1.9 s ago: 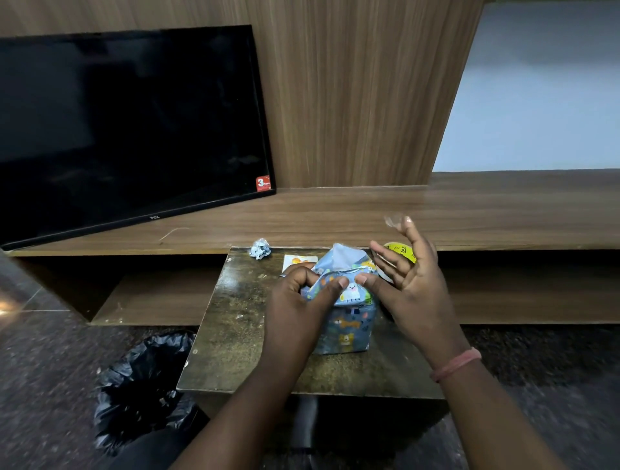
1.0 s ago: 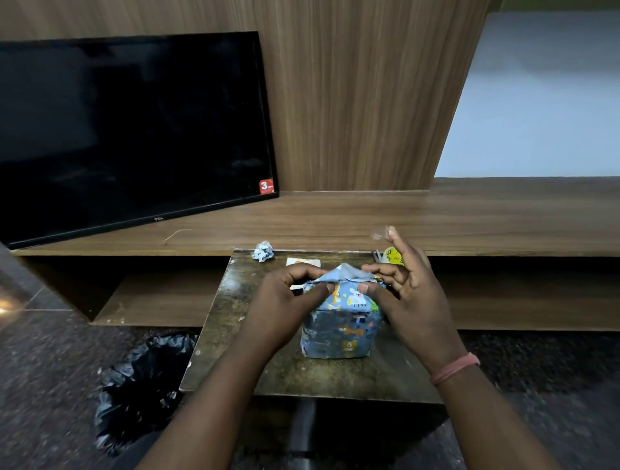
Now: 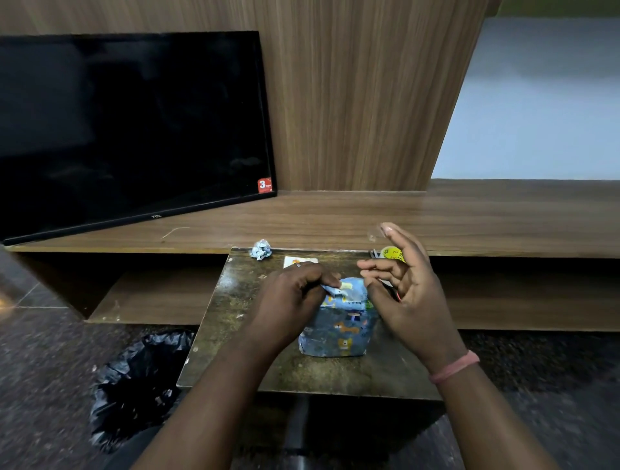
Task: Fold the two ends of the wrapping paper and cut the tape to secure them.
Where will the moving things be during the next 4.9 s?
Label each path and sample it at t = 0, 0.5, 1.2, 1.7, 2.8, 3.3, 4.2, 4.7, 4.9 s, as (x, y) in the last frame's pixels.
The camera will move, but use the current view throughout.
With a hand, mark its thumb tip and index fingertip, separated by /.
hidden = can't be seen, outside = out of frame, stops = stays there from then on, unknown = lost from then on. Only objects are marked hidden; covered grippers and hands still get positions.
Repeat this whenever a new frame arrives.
piece of clear tape: (377, 235) (378, 245) (388, 232) (361, 246) (384, 236) (364, 271) (372, 267) (359, 231) (362, 241)
left hand: (320, 285)/(336, 277) (348, 304)/(336, 292) (335, 301)/(337, 297) (342, 311)/(336, 307) (343, 297)/(345, 285) (343, 304)/(343, 297) (334, 315)/(336, 298) (332, 309)/(330, 311) (330, 310)/(333, 307)
right hand: (369, 280)/(382, 229) (375, 276)/(387, 237) (386, 266)/(399, 228) (367, 278)/(372, 240) (392, 263)/(391, 235) (376, 270)/(370, 265) (385, 272)/(379, 269) (400, 237)/(368, 230) (398, 239)/(369, 235)

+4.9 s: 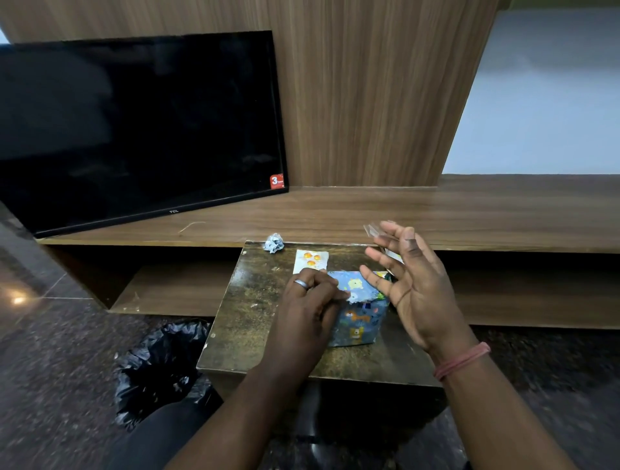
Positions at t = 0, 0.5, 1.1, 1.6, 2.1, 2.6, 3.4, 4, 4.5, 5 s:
piece of clear tape: (372, 231) (364, 235) (375, 236) (367, 248) (365, 293) (361, 305) (357, 300) hidden hidden hidden
left hand: (341, 298)/(344, 295) (342, 261)/(341, 253) (364, 297)/(351, 289) (355, 301)/(346, 288) (341, 279)/(351, 291) (340, 278)/(350, 289) (338, 287)/(352, 293) (350, 293)/(350, 292) (356, 300)/(351, 290) (349, 294)/(351, 293)
right hand: (406, 227)/(379, 225) (392, 240)/(370, 229) (407, 243)/(382, 231) (392, 250)/(375, 247) (378, 289)/(368, 290) (365, 299)/(362, 298) (366, 303)/(356, 300) (368, 306)/(362, 311) (362, 298)/(361, 307) (364, 298)/(360, 300)

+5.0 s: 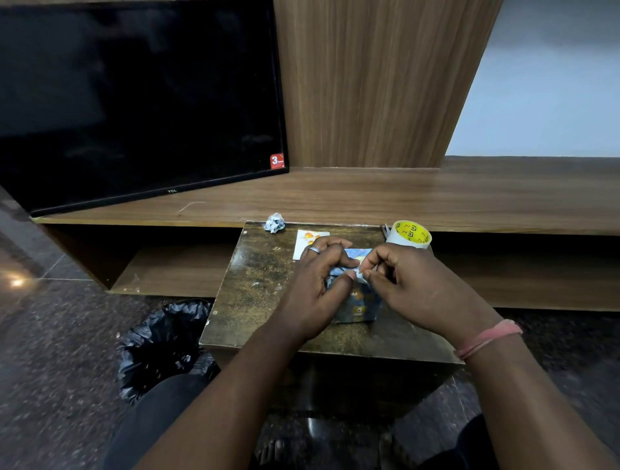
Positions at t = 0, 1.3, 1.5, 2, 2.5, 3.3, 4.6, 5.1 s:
left hand: (353, 270)/(355, 270) (359, 259)/(354, 254) (355, 265)/(355, 255) (355, 264)/(358, 250) (356, 263)/(360, 250) (351, 262)/(358, 251) (354, 260)/(363, 258) (367, 266)/(365, 263)
right hand: (368, 274)/(363, 276) (363, 285)/(366, 279) (360, 270)/(365, 279) (366, 281)/(370, 286) (371, 281)/(381, 269) (370, 285)/(372, 289) (366, 299)/(365, 300) (366, 307)/(361, 300)

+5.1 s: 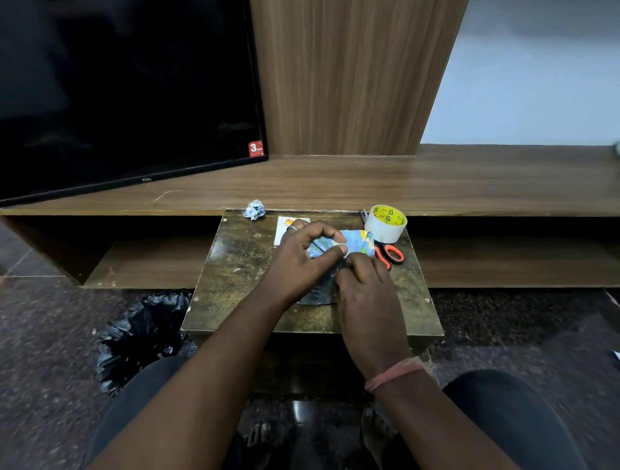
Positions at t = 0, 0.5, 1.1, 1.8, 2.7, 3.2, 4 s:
box wrapped in blue patterned paper: (332, 269) (335, 261) (336, 264) (336, 263) (335, 230) (334, 233) (336, 219)
left hand: (345, 245)/(343, 243) (343, 259)/(339, 235) (335, 256)/(330, 226) (321, 223)/(322, 227) (334, 214)/(323, 204) (323, 215)/(325, 210) (312, 199)/(322, 183)
right hand: (345, 285)/(340, 278) (338, 287)/(336, 269) (350, 252)/(349, 233) (349, 221)/(349, 210) (362, 213)/(349, 203) (352, 219)/(346, 209) (368, 215)/(365, 219)

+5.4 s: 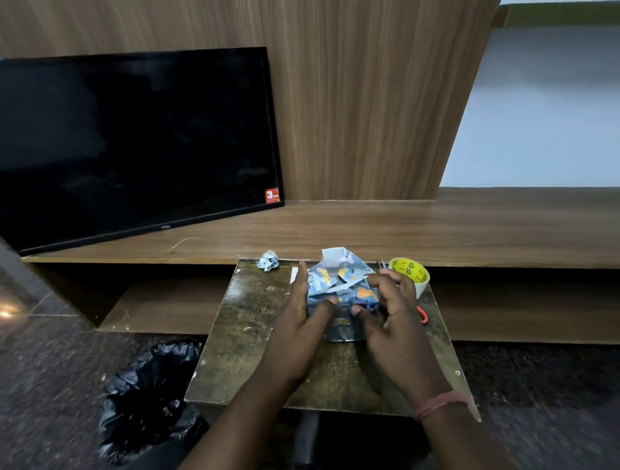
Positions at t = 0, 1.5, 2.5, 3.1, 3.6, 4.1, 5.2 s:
box wrapped in blue patterned paper: (343, 298) (343, 307) (343, 334) (341, 336) (342, 338) stops
left hand: (333, 300)/(306, 261) (334, 289)/(326, 286) (347, 327)/(339, 302) (347, 327)/(334, 309) (340, 323)/(332, 312) (330, 315)/(340, 298) (334, 317)/(338, 306)
right hand: (354, 309)/(359, 282) (360, 285)/(355, 273) (369, 305)/(352, 304) (346, 329)/(341, 287) (353, 324)/(344, 304) (348, 321)/(344, 300) (366, 322)/(349, 307)

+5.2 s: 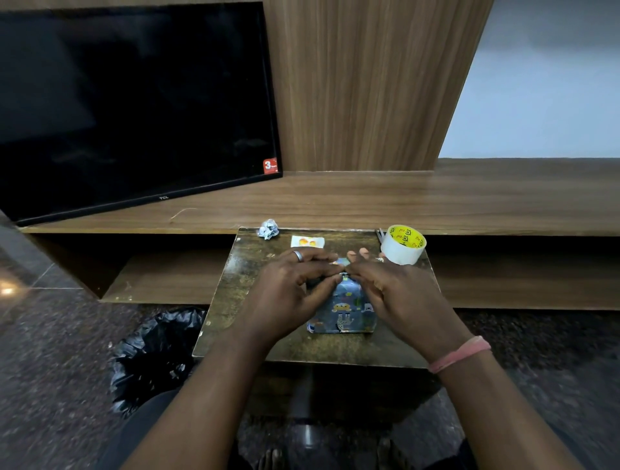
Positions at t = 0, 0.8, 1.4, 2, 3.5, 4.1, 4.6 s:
box wrapped in blue patterned paper: (343, 298) (346, 297) (344, 300) (339, 281) (335, 292) stops
tape roll with yellow core: (403, 244) (403, 244) (403, 244) (403, 244) (362, 217) (343, 233) (347, 237)
left hand: (335, 275)/(338, 265) (334, 284)/(331, 278) (332, 259)/(333, 266) (325, 275)/(313, 253) (358, 232)/(359, 239) (332, 216)/(341, 241) (342, 249)/(352, 225)
right hand: (365, 279)/(349, 265) (354, 284)/(355, 271) (362, 271)/(361, 269) (364, 269)/(366, 281) (371, 228)/(372, 220) (345, 241)/(347, 229) (353, 230)/(353, 225)

